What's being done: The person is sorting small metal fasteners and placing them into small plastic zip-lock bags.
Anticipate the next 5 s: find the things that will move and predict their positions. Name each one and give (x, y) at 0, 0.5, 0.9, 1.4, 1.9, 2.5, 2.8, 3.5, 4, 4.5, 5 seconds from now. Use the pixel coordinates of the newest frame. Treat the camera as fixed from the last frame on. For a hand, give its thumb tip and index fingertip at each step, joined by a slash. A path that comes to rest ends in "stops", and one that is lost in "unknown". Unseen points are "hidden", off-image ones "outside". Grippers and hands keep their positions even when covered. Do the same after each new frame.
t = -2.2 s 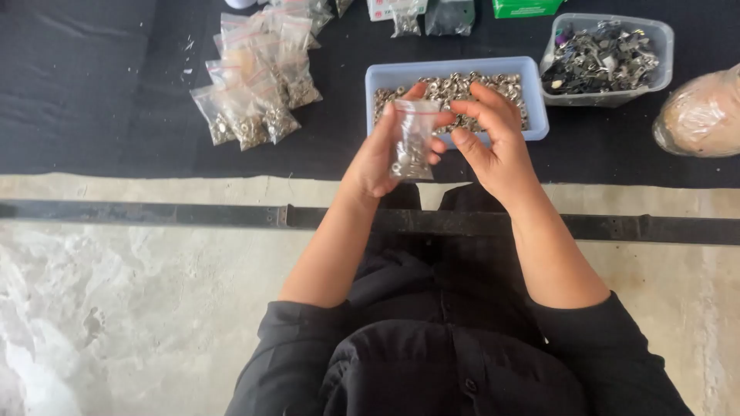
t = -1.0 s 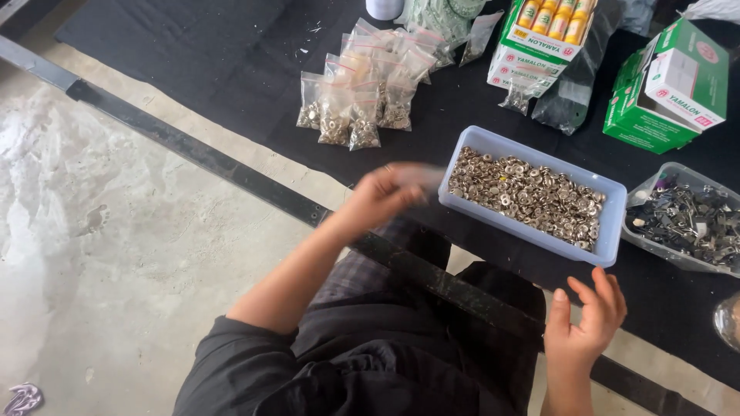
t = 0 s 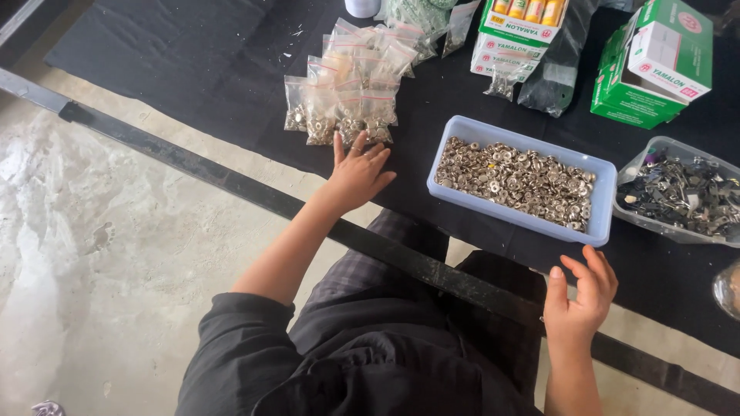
yellowish zip bag: hidden hidden hidden hidden hidden outside outside (669, 241) (485, 258) (490, 263) (484, 277)
left hand: (394, 172)/(387, 151) (411, 189)/(413, 156) (403, 242)/(407, 213) (401, 244)/(405, 215) (400, 244)/(404, 214) (400, 243)/(404, 215) (399, 243)/(404, 215) (454, 267)/(468, 214) (478, 244)/(505, 233) (484, 265)/(502, 240) (475, 280)/(479, 266)
right hand: (559, 267)/(564, 260) (571, 279)/(580, 274) outside outside outside outside outside (692, 265)/(694, 260) (479, 289)/(478, 264) (499, 281)/(490, 280) (491, 303)/(500, 287)

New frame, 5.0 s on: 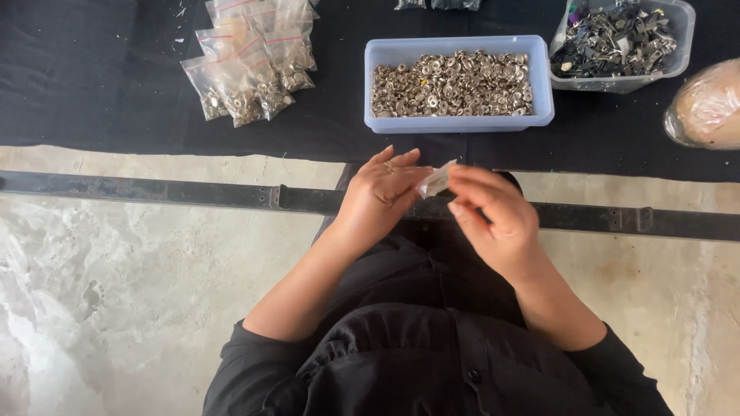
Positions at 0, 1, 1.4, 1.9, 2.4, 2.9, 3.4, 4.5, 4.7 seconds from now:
yellowish zip bag: (435, 181) (420, 239) (411, 254) (387, 225) (369, 209) (369, 211) (367, 210) (399, 60) (414, 67)
left hand: (430, 188)/(430, 175) (427, 259)/(445, 237) (423, 277)/(445, 250) (403, 237)/(420, 213) (377, 212)/(397, 188) (374, 214)/(395, 191) (376, 212)/(394, 190) (412, 57)/(408, 24) (433, 73)/(421, 39)
right hand: (446, 201)/(448, 183) (438, 247)/(411, 252) (425, 265)/(452, 278) (425, 224)/(409, 214) (426, 84)/(408, 87) (466, 79)/(455, 90) (456, 91)/(455, 93) (467, 96)/(454, 94) (477, 77)/(476, 62)

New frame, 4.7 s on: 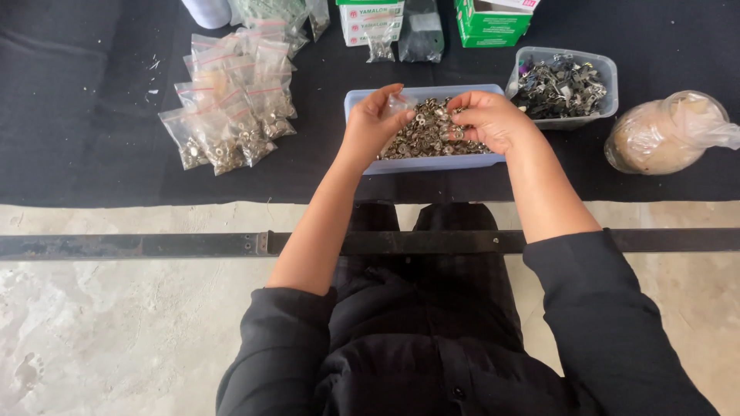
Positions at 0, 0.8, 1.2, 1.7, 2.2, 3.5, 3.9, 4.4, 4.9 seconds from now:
handful of silver snap fasteners: (456, 127) (451, 116) (442, 97) (435, 97) (435, 94) (432, 97) (431, 98) (429, 99) hidden
left hand: (415, 117)/(401, 88) (415, 138)/(408, 96) (417, 131)/(412, 96) stops
right hand: (452, 120)/(450, 107) (454, 118)/(447, 102) (441, 99)/(434, 90) (432, 105)/(423, 94) (430, 105)/(423, 95) (424, 108)/(418, 99) (423, 107)/(419, 99) (424, 108)/(416, 100) (422, 104)/(413, 99)

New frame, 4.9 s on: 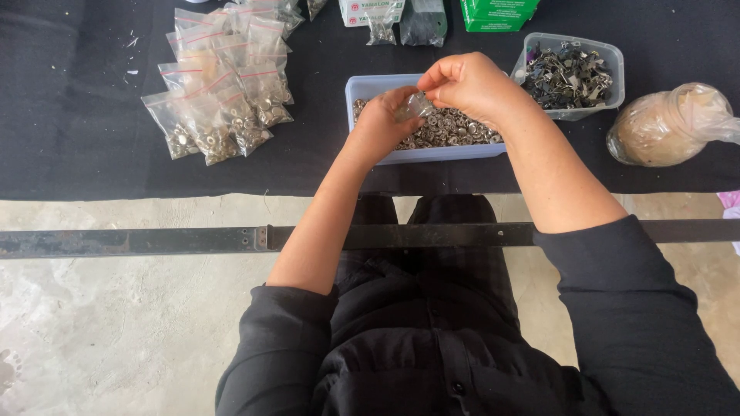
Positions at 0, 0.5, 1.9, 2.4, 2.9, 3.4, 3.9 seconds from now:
yellowish zip bag: (413, 109) (412, 108) (411, 105) (428, 112) stops
handful of silver snap fasteners: hidden hidden (467, 104) (465, 89) (454, 83) (450, 81) (441, 86)
left hand: (421, 121)/(421, 90) (421, 121)/(417, 90) (421, 117)/(419, 87) (437, 128)/(434, 89) stops
right hand: (431, 95)/(420, 89) (447, 94)/(432, 93) (470, 103)/(463, 87) (462, 92)/(455, 83) (456, 89)/(437, 81) (445, 85)/(435, 81) (444, 83)/(427, 83)

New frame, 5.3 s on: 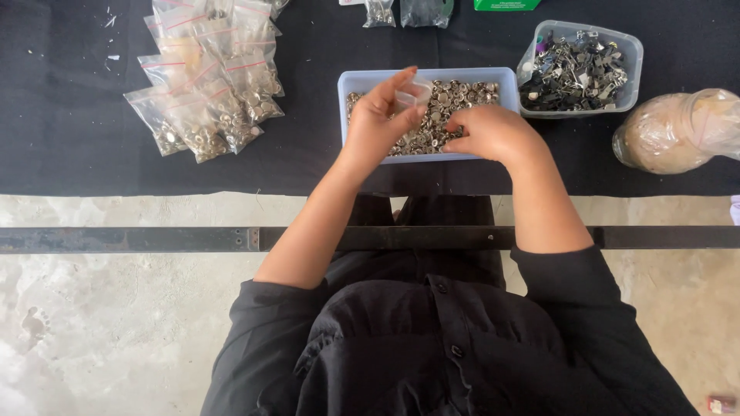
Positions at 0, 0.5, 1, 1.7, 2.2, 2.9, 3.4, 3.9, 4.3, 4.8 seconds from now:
yellowish zip bag: (409, 101) (408, 94) (417, 110) (422, 112) (421, 115) (437, 141) (463, 162) (416, 220) (246, 137) (254, 112)
pinch of silver snap fasteners: hidden (441, 112) (462, 105) (437, 98) hidden hidden hidden hidden hidden hidden
left hand: (421, 109)/(415, 73) (421, 104)/(412, 66) (429, 123)/(425, 81) (431, 127)/(428, 85) (430, 126)/(430, 86) (432, 110)/(446, 75) (473, 194)/(481, 182) (413, 217)/(418, 208) (250, 141)/(255, 135) (245, 101)/(250, 91)
right hand: (447, 147)/(451, 133) (444, 111)/(439, 103) (460, 110)/(456, 98) (449, 99)/(434, 94) (444, 101)/(421, 100) (455, 112)/(452, 112) (488, 137)/(489, 141) (440, 209)/(439, 196) (481, 199)/(484, 186) (487, 200)/(486, 188)

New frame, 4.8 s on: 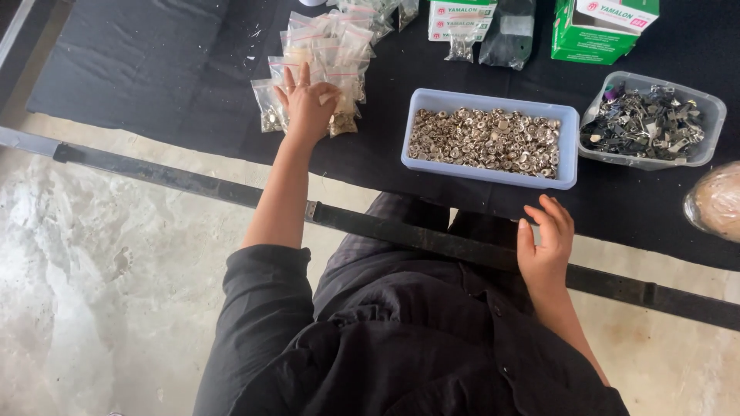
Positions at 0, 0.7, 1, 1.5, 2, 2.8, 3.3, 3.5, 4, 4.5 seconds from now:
clear empty zip bag: outside outside outside (688, 223) (504, 247) (468, 271) (468, 288) (460, 287) (438, 289) (428, 262)
left hand: (334, 98)/(340, 92) (398, 202)/(387, 161) (399, 201)/(387, 160) (427, 208)/(421, 161) (496, 254)/(507, 246) (470, 281)/(474, 258) (464, 302)/(477, 278) (456, 303)/(477, 274) (440, 312)/(467, 291) (429, 271)/(449, 254)
right hand: (526, 220)/(528, 209) outside outside outside (531, 259)/(539, 237) (472, 293)/(467, 271) (469, 298)/(466, 312) (465, 301)/(474, 316) (443, 309)/(465, 318) (487, 239)/(479, 221)

